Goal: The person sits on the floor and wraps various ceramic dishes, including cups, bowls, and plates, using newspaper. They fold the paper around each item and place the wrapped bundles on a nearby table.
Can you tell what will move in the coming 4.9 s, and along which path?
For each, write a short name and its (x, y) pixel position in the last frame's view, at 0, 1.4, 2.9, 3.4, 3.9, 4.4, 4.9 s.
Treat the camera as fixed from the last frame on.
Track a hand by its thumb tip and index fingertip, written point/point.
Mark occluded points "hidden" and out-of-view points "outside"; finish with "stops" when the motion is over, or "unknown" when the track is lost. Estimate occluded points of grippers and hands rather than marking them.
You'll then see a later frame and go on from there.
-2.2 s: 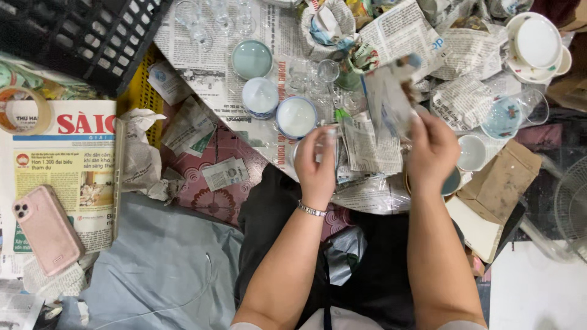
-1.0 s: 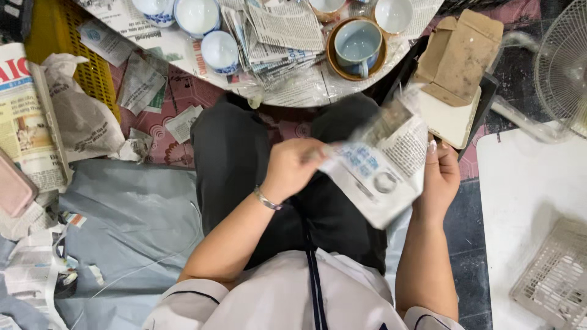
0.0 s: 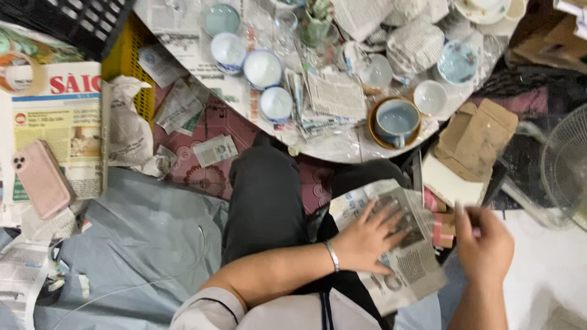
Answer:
newspaper sheet with blue headline and photo: (390, 243) (390, 206) (397, 202) (400, 203) (401, 199) (400, 206) (400, 220)
left hand: (392, 274)/(404, 228) (363, 240)/(399, 238) (383, 257)/(392, 238) (380, 238)/(385, 225) (381, 234)/(387, 222) (380, 243)/(389, 233) (385, 256)/(385, 235)
right hand: (454, 211)/(458, 212) (405, 258)/(404, 252) (407, 247)/(409, 235) (390, 262)/(409, 248) (388, 242)/(394, 228) (395, 247)/(398, 228) (393, 249)/(398, 233)

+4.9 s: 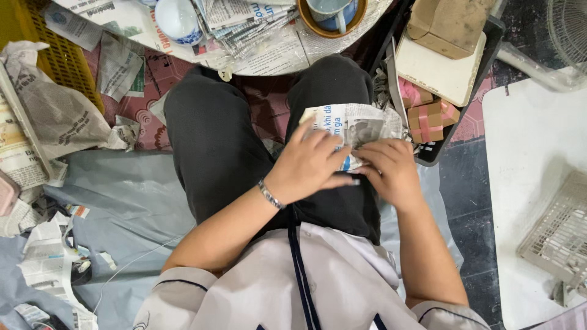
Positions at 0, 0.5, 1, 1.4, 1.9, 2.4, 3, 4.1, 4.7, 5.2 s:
newspaper sheet with blue headline and photo: (356, 136) (353, 140) (353, 142) (354, 148) (355, 178) (336, 161) (335, 176) (323, 163) (332, 167) (332, 163)
left hand: (343, 179)/(339, 156) (333, 168)/(334, 151) (337, 159)/(343, 142) (338, 171)/(350, 136) (331, 161)/(335, 146) (347, 191)/(342, 157) (346, 202)/(349, 168) (326, 171)/(316, 156) (323, 175)/(314, 164) (319, 167)/(314, 162)
right hand: (357, 171)/(358, 152) (358, 174)/(363, 149) (357, 170)/(365, 143) (367, 158)/(376, 135) (368, 152)/(352, 144) (345, 200)/(360, 180) (342, 195)/(357, 187) (338, 162)/(343, 149) (332, 185)/(348, 166) (325, 177)/(337, 156)

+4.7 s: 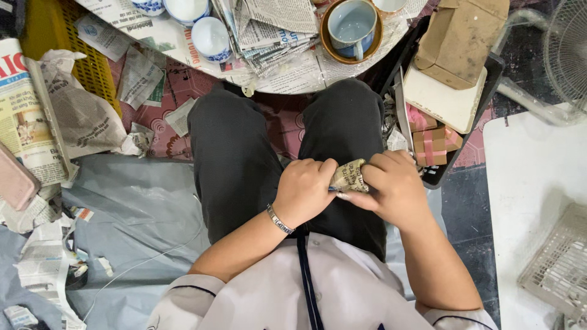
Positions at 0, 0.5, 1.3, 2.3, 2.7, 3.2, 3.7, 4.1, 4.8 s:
newspaper sheet with blue headline and photo: (348, 177) (347, 173) (381, 157) hidden hidden (302, 126) (266, 65) (257, 54) (228, 18)
left hand: (338, 185)/(331, 173) (333, 177)/(329, 171) (379, 203)/(354, 134) (375, 171)/(380, 146) (358, 160)/(348, 159) (298, 104)/(290, 113) (242, 60)/(246, 60) (253, 62)/(250, 56) (205, 20)/(213, 14)
right hand: (347, 194)/(364, 177) (341, 186)/(353, 166) (351, 161)/(359, 146) (340, 157)/(339, 137) (333, 158)/(331, 145) (301, 132)/(301, 116) (298, 49)/(282, 50) (275, 33)/(269, 42) outside/(255, 7)

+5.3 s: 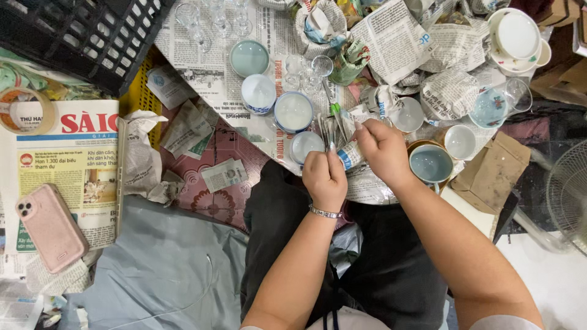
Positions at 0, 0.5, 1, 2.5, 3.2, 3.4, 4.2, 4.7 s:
newspaper sheet with blue headline and photo: (349, 155) (365, 106) (364, 89) (377, 81) stops
newspaper sheet with dense black text: (360, 124) (360, 124) (360, 124) (374, 125) (377, 176) (368, 176) (421, 225) (409, 267)
left hand: (333, 151)/(333, 163) (329, 163)/(316, 139) (340, 154)/(338, 143) (330, 148)/(332, 138) (362, 169)/(345, 176) (349, 161)/(346, 170) (424, 265)/(400, 223) (366, 257)/(364, 243)
right hand: (358, 128)/(357, 136) (383, 81)/(388, 86) (371, 66)/(380, 65) (392, 148)/(393, 134) (363, 206)/(392, 163) (382, 182)/(379, 173) (428, 216)/(434, 208) (441, 242)/(443, 237)

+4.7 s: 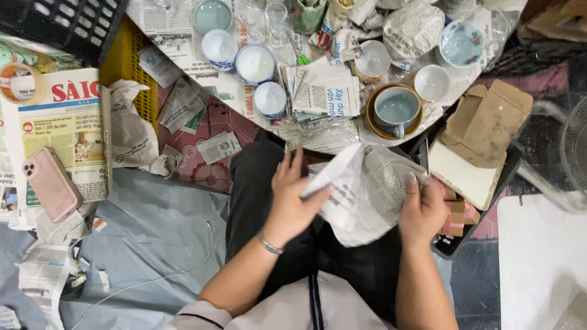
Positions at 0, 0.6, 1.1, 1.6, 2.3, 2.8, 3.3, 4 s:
newspaper sheet with dense black text: (365, 192) (383, 209) (393, 242) (398, 243) (394, 219) (410, 227) (395, 203) (386, 187)
clear glass tumbler: (493, 27) (493, 27) (493, 27) (493, 27) (493, 27) (493, 27) (464, 35) (459, 45)
left hand: (328, 190)/(327, 178) (330, 159)/(320, 163) (369, 248)/(353, 201) (356, 235)/(353, 226) (386, 215)/(403, 216) (403, 253)/(421, 214) (403, 246)/(419, 207) (407, 230)/(421, 213)
right hand: (410, 179)/(414, 175) (403, 228)/(407, 216) (402, 227)/(411, 218) (407, 236)/(413, 224) (430, 229)/(427, 228) (464, 186)/(461, 177) (450, 57)/(475, 40) (463, 1)/outside

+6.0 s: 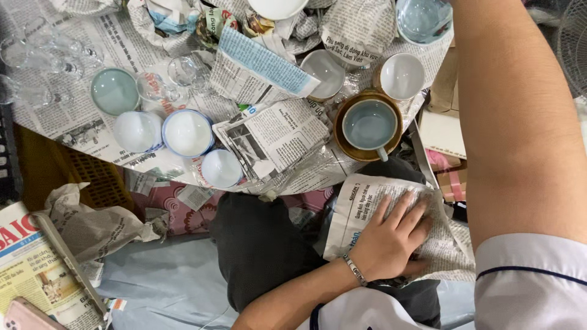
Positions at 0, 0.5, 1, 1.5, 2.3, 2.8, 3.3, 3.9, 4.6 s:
newspaper sheet with dense black text: (399, 229) (396, 231) (403, 235) (402, 233) (383, 253) (385, 243) (391, 242) (385, 245) (392, 244)
white plate with colorful motifs: hidden hidden hidden (336, 299) (405, 264) (405, 262) (409, 258) (404, 253) (402, 254)
left hand: (427, 260)/(428, 223) (431, 268)/(437, 227) (424, 275)/(430, 241) (406, 262)/(413, 222) (384, 275)/(389, 253) (381, 274)/(384, 243) (397, 292)/(398, 266) (401, 304)/(400, 274) (398, 303)/(408, 282)

